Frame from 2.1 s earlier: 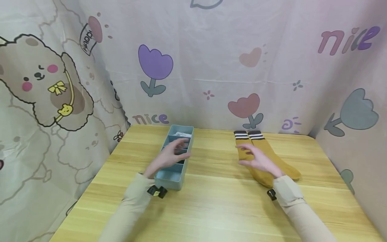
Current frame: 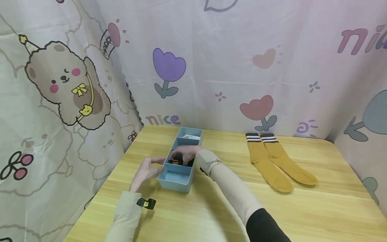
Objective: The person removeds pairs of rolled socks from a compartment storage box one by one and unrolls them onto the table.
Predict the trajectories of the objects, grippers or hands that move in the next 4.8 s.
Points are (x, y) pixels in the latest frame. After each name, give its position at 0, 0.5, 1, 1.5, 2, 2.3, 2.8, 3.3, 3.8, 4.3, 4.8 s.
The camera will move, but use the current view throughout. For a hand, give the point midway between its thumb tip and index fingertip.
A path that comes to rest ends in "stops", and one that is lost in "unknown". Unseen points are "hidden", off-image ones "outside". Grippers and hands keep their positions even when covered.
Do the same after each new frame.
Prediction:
brown sock with orange trim: (178, 161) (178, 161) (179, 153) (201, 153) (216, 164) (219, 165) (223, 165) (225, 167) (226, 171) stops
left hand: (160, 166) (158, 164) (156, 163) (157, 161) (201, 162) (207, 162) (210, 166) (214, 170) (217, 177) stops
right hand: (173, 163) (172, 164) (172, 153) (195, 153) (212, 164) (216, 166) (221, 167) (223, 165) stops

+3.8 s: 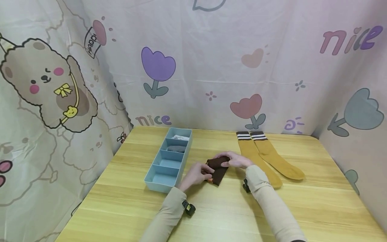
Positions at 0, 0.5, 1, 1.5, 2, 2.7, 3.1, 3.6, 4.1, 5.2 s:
right hand: (214, 164) (215, 163) (216, 164) (214, 162) (213, 157) (213, 157) (212, 157) (213, 153) stops

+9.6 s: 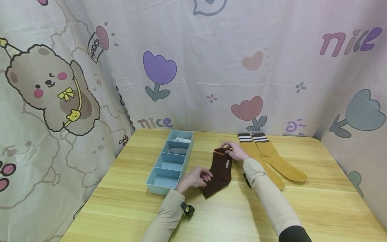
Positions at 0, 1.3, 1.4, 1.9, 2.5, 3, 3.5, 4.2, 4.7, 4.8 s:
brown sock with orange trim: (221, 171) (219, 170) (218, 170) (218, 168) (217, 164) (219, 165) (217, 164) (215, 162) (213, 160) (213, 160)
left hand: (204, 184) (200, 180) (203, 180) (197, 177) (204, 164) (209, 158) (210, 155) (206, 151) (203, 149) (203, 148)
right hand: (220, 151) (225, 150) (222, 151) (228, 155) (235, 169) (232, 180) (228, 178) (224, 176) (220, 177) (219, 177)

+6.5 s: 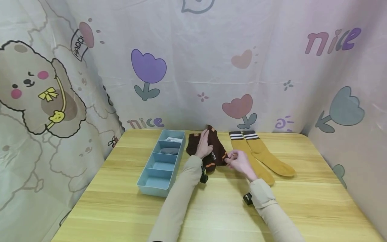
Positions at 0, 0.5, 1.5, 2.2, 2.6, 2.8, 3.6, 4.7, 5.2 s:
left hand: (206, 138) (208, 145) (210, 149) (209, 145) (208, 136) (203, 127) (164, 132) (143, 166) (142, 171)
right hand: (224, 161) (229, 161) (221, 164) (221, 162) (227, 156) (230, 153) (224, 159) stops

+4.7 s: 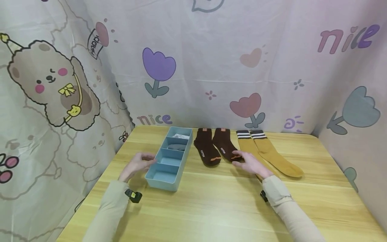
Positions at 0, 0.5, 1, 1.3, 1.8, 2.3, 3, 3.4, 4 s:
left hand: (151, 161) (150, 165) (149, 169) (149, 170) (149, 172) (149, 173) (149, 173) (149, 172) (150, 169)
right hand: (230, 158) (227, 157) (217, 153) (208, 151) (185, 148) (166, 150) (166, 155) (166, 153) (177, 147)

